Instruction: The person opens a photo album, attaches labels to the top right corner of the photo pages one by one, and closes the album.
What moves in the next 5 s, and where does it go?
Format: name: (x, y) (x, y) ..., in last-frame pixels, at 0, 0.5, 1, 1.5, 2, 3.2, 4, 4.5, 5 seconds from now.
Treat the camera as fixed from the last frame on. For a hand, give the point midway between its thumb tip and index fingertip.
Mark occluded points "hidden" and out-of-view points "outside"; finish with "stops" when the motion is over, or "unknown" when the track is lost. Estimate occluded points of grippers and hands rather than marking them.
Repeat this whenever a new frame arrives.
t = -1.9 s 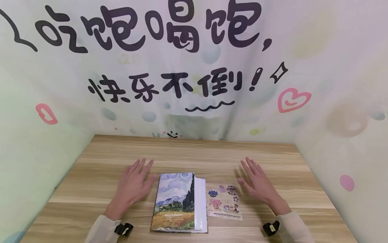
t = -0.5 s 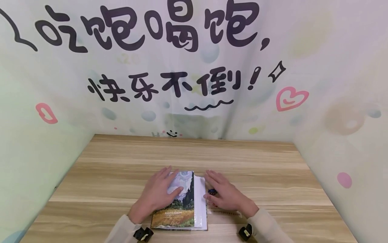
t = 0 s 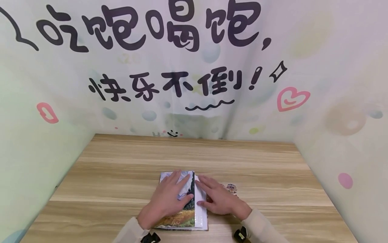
photo album with painted cover: (180, 201) (180, 201) (180, 200) (180, 200) (180, 199) (180, 198) (179, 197) (171, 195) (166, 196)
left hand: (190, 184) (198, 190) (199, 191) (197, 188) (191, 184) (180, 176) (161, 170) (146, 168) (138, 168)

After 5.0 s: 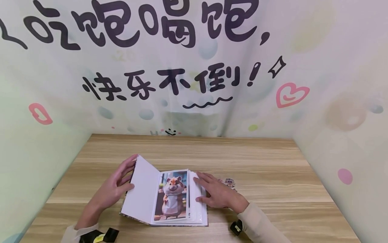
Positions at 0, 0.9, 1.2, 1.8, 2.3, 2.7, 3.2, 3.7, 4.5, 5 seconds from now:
left hand: (135, 169) (128, 168) (126, 169) (124, 171) (124, 174) stops

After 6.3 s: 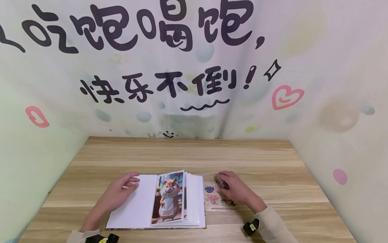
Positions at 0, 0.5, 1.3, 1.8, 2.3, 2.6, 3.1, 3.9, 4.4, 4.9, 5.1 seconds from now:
left hand: (139, 179) (148, 178) (156, 180) (162, 182) (168, 183) (171, 184) (177, 184) (190, 187) (200, 182) stops
right hand: (216, 182) (217, 182) (217, 182) (218, 183) (219, 181) (221, 181) (223, 177) (222, 175) (218, 176) (214, 177) (213, 177)

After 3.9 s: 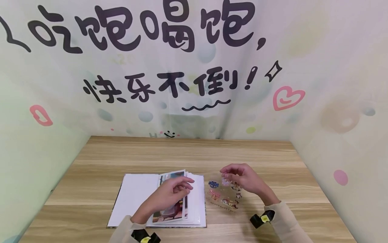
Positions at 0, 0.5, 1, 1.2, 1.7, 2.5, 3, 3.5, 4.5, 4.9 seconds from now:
clear sticker sheet: (224, 193) (221, 194) (217, 196) (215, 195) (210, 195) (210, 199) stops
small blue sticker: (213, 184) (209, 187) (206, 190) (205, 190) stops
left hand: (191, 186) (201, 181) stops
right hand: (223, 174) (218, 176) (215, 176) (214, 177) (212, 176) (202, 187) stops

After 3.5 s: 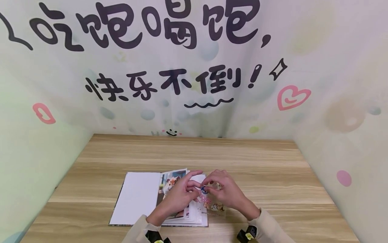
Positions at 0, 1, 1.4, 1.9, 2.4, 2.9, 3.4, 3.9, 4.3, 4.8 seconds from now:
clear sticker sheet: (212, 199) (210, 201) (211, 202) (211, 202) (212, 202) (214, 201) (217, 199) (219, 198) (221, 200) (223, 201)
small blue sticker: (204, 190) (204, 192) (205, 192) (205, 189) (207, 186) (210, 182) (213, 180) (214, 180) stops
left hand: (202, 181) (201, 181) (200, 181) (199, 181) (200, 181) (201, 182) (203, 183) (203, 184) (205, 186) (208, 186)
right hand: (202, 187) (202, 189) (203, 189) (205, 186) (207, 184) (210, 180) (213, 177) stops

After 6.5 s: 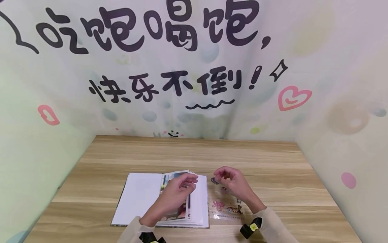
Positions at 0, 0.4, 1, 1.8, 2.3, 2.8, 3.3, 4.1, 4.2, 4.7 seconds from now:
small blue sticker: (215, 181) (211, 181) (207, 180) (196, 179) (193, 180) (191, 178) (186, 177) stops
left hand: (196, 182) (187, 184) (181, 189) (182, 200) (185, 204) stops
right hand: (215, 177) (212, 177) (208, 176) (196, 176) (193, 176) (190, 174) (186, 172) stops

